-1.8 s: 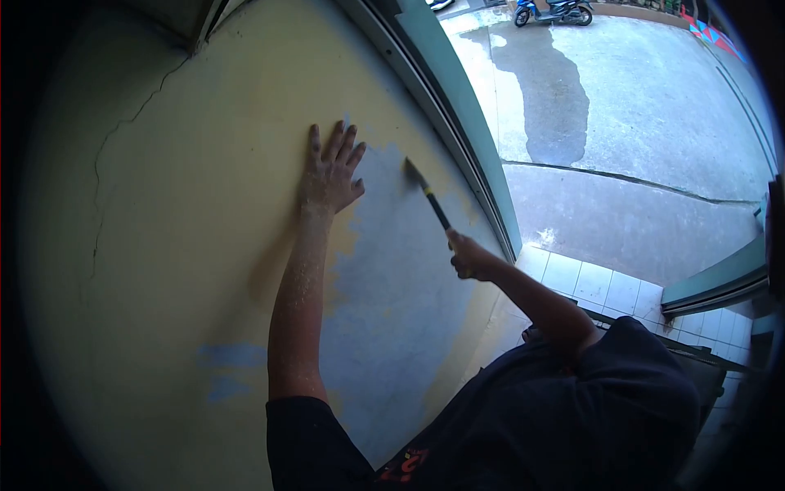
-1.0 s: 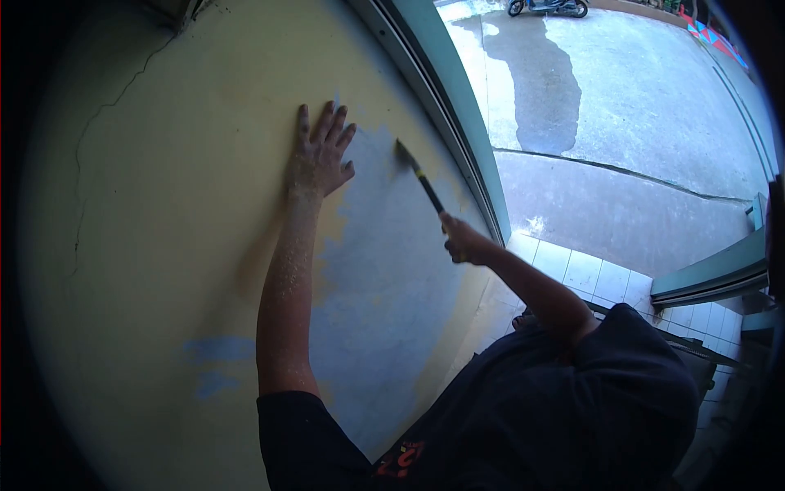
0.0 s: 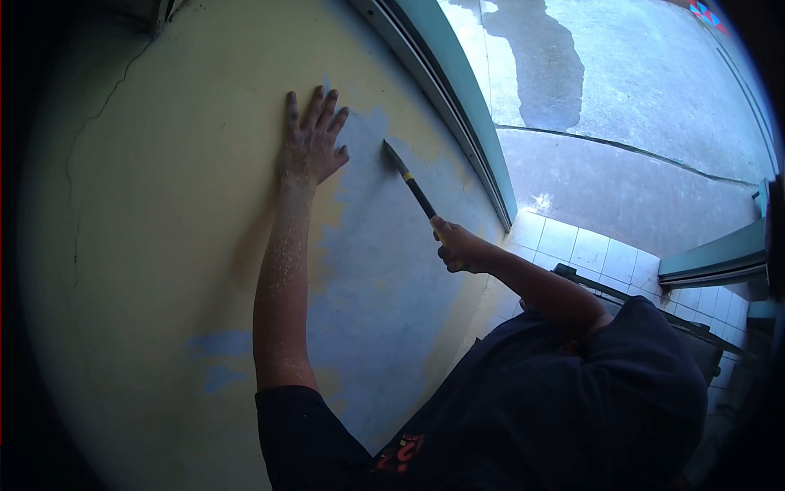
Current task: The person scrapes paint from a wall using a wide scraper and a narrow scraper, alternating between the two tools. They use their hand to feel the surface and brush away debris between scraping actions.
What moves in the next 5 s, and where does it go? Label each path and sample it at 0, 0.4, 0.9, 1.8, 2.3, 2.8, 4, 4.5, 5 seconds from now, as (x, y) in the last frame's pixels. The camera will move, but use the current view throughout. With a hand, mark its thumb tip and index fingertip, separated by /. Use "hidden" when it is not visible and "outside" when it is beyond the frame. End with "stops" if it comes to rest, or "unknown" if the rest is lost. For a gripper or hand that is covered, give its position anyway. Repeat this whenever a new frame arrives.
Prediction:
long-handled scraper with black and yellow handle: (417, 191) (427, 174) (420, 168) (497, 242) (457, 277) (434, 281) (464, 344) (463, 347) (468, 340)
left hand: (344, 144)/(344, 106) (343, 147)/(344, 109) (344, 148)/(342, 110) (484, 369)/(480, 367) (481, 399)/(484, 386) (442, 391)/(443, 385) (562, 365)/(585, 340) (514, 402)/(541, 375) (507, 415)/(543, 380)
right hand: (437, 212)/(438, 235) (443, 201)/(445, 224) (437, 197)/(440, 219) (520, 252)/(518, 266) (482, 285)/(483, 298) (463, 319)/(457, 313) (481, 350)/(495, 332) (483, 350)/(494, 336) (487, 338)/(500, 332)

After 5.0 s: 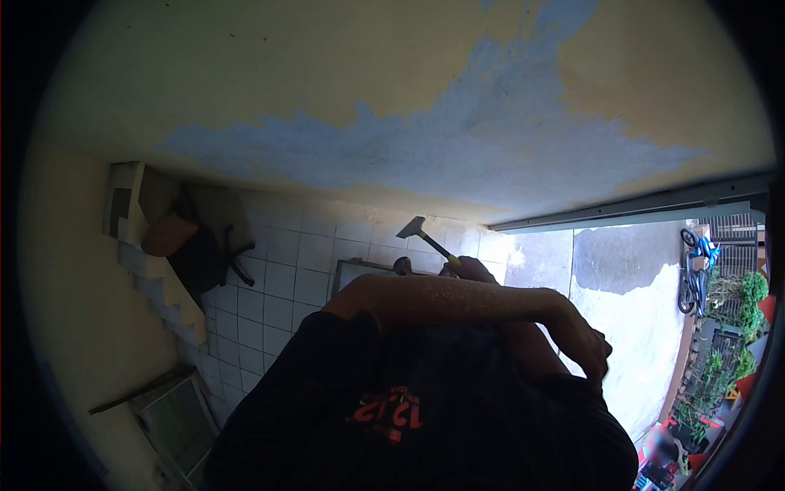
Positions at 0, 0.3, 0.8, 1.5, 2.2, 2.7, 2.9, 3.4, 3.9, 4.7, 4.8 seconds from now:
long-handled scraper with black and yellow handle: (434, 244) (435, 245) (472, 252) (452, 222) (456, 238) (522, 215) (568, 209) (610, 208) stops
left hand: (580, 387)/(579, 385) (599, 391)/(597, 384) (427, 198)/(433, 209) (455, 228)/(455, 235) (455, 248)/(448, 251) (525, 229)/(517, 239) (529, 157)/(520, 153) (654, 104)/(652, 53) (633, 95)/(634, 57) (621, 86)/(625, 51) (617, 88)/(621, 52)
right hand: (446, 265)/(449, 272) (445, 273)/(455, 274) (474, 282)/(476, 288) (411, 311)/(392, 266) (488, 246)/(493, 236) (492, 254)/(482, 257) (564, 247)/(551, 242) (584, 243)/(588, 234) (597, 235)/(587, 235) (603, 230)/(590, 226) (605, 230)/(592, 224)

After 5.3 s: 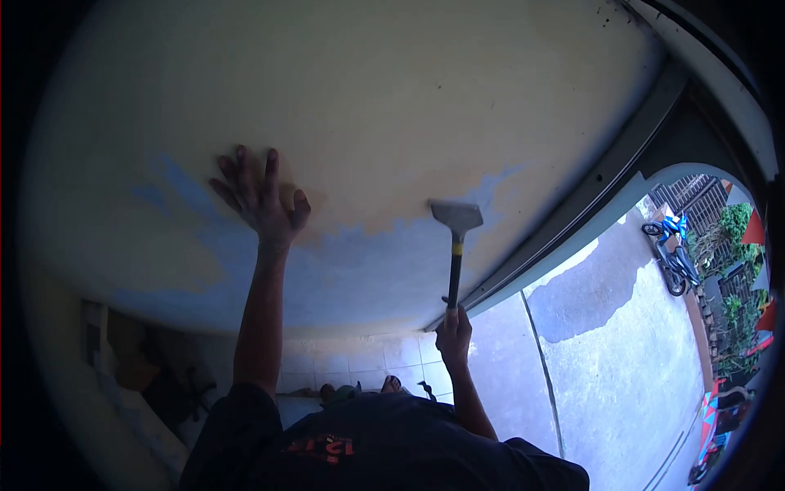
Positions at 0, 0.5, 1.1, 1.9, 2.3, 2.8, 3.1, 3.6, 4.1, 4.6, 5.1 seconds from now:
long-handled scraper with black and yellow handle: (455, 269) (461, 281) (460, 279) (464, 275) (475, 258) (492, 245) (488, 262) (461, 269) (470, 264) stops
right hand: (452, 309)/(442, 302) (462, 313)/(453, 307) (460, 315)/(450, 308) (462, 311)/(454, 306) (473, 297)/(461, 289) (490, 286)/(475, 280) (488, 301)/(479, 295) (466, 308)/(457, 303) (474, 305)/(461, 302) (483, 299)/(470, 297) (480, 302)/(461, 299)

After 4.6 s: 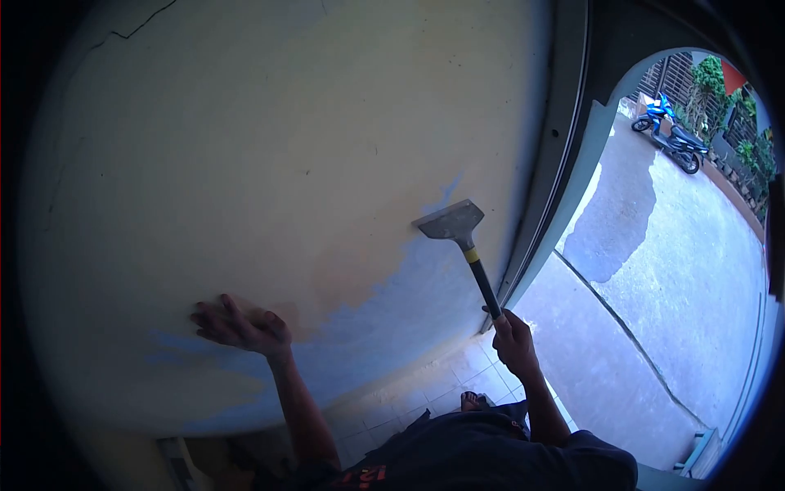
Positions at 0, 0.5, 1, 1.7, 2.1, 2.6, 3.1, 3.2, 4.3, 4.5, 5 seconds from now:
long-handled scraper with black and yellow handle: (478, 273) (474, 277) (478, 275) (482, 273) (483, 267) (487, 253) (491, 252) (488, 256) (465, 270) (471, 279) (480, 286)
right hand: (498, 314)/(486, 314) (495, 318)/(478, 319) (498, 318)/(483, 317) (503, 318)/(486, 318) (502, 312)/(485, 315) (506, 300)/(489, 302) (512, 303)/(493, 304) (509, 309)/(491, 312) (493, 335)/(483, 316) (496, 333)/(484, 312) (516, 338)/(504, 314)

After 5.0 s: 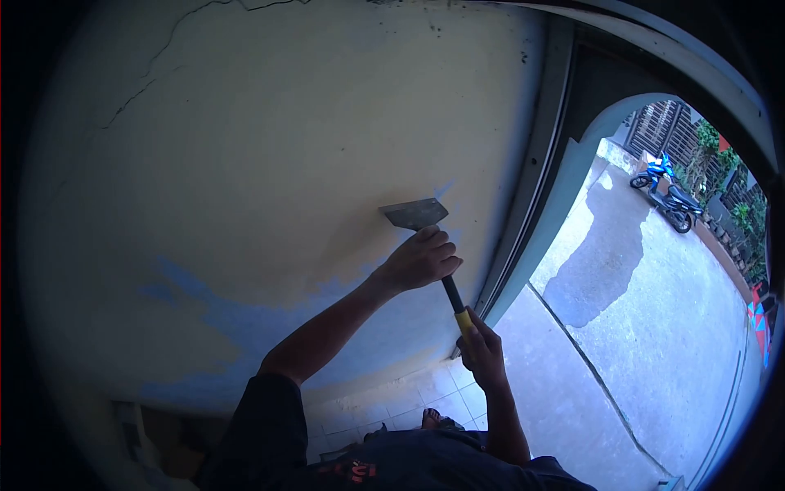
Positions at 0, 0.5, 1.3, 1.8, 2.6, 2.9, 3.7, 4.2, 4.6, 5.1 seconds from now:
long-handled scraper with black and yellow handle: (446, 280) (445, 270) (435, 268) (420, 283) (414, 264) (405, 267) (406, 259) (401, 313) (397, 305) (399, 304)
left hand: (456, 265)/(445, 265) (454, 254)/(447, 255) (440, 255)/(438, 251) (428, 268)/(426, 263) (419, 251)/(415, 247) (415, 246)/(409, 244) (413, 245)/(406, 245) (411, 297)/(395, 301) (403, 290)/(388, 288) (406, 289)/(391, 290)
right hand: (472, 328)/(465, 310) (472, 318)/(464, 301) (460, 320)/(454, 304) (447, 330)/(442, 315) (441, 317)/(438, 298) (437, 322)/(434, 303) (426, 329)/(435, 299) (425, 357)/(419, 339) (415, 342)/(408, 326) (418, 339)/(412, 325)

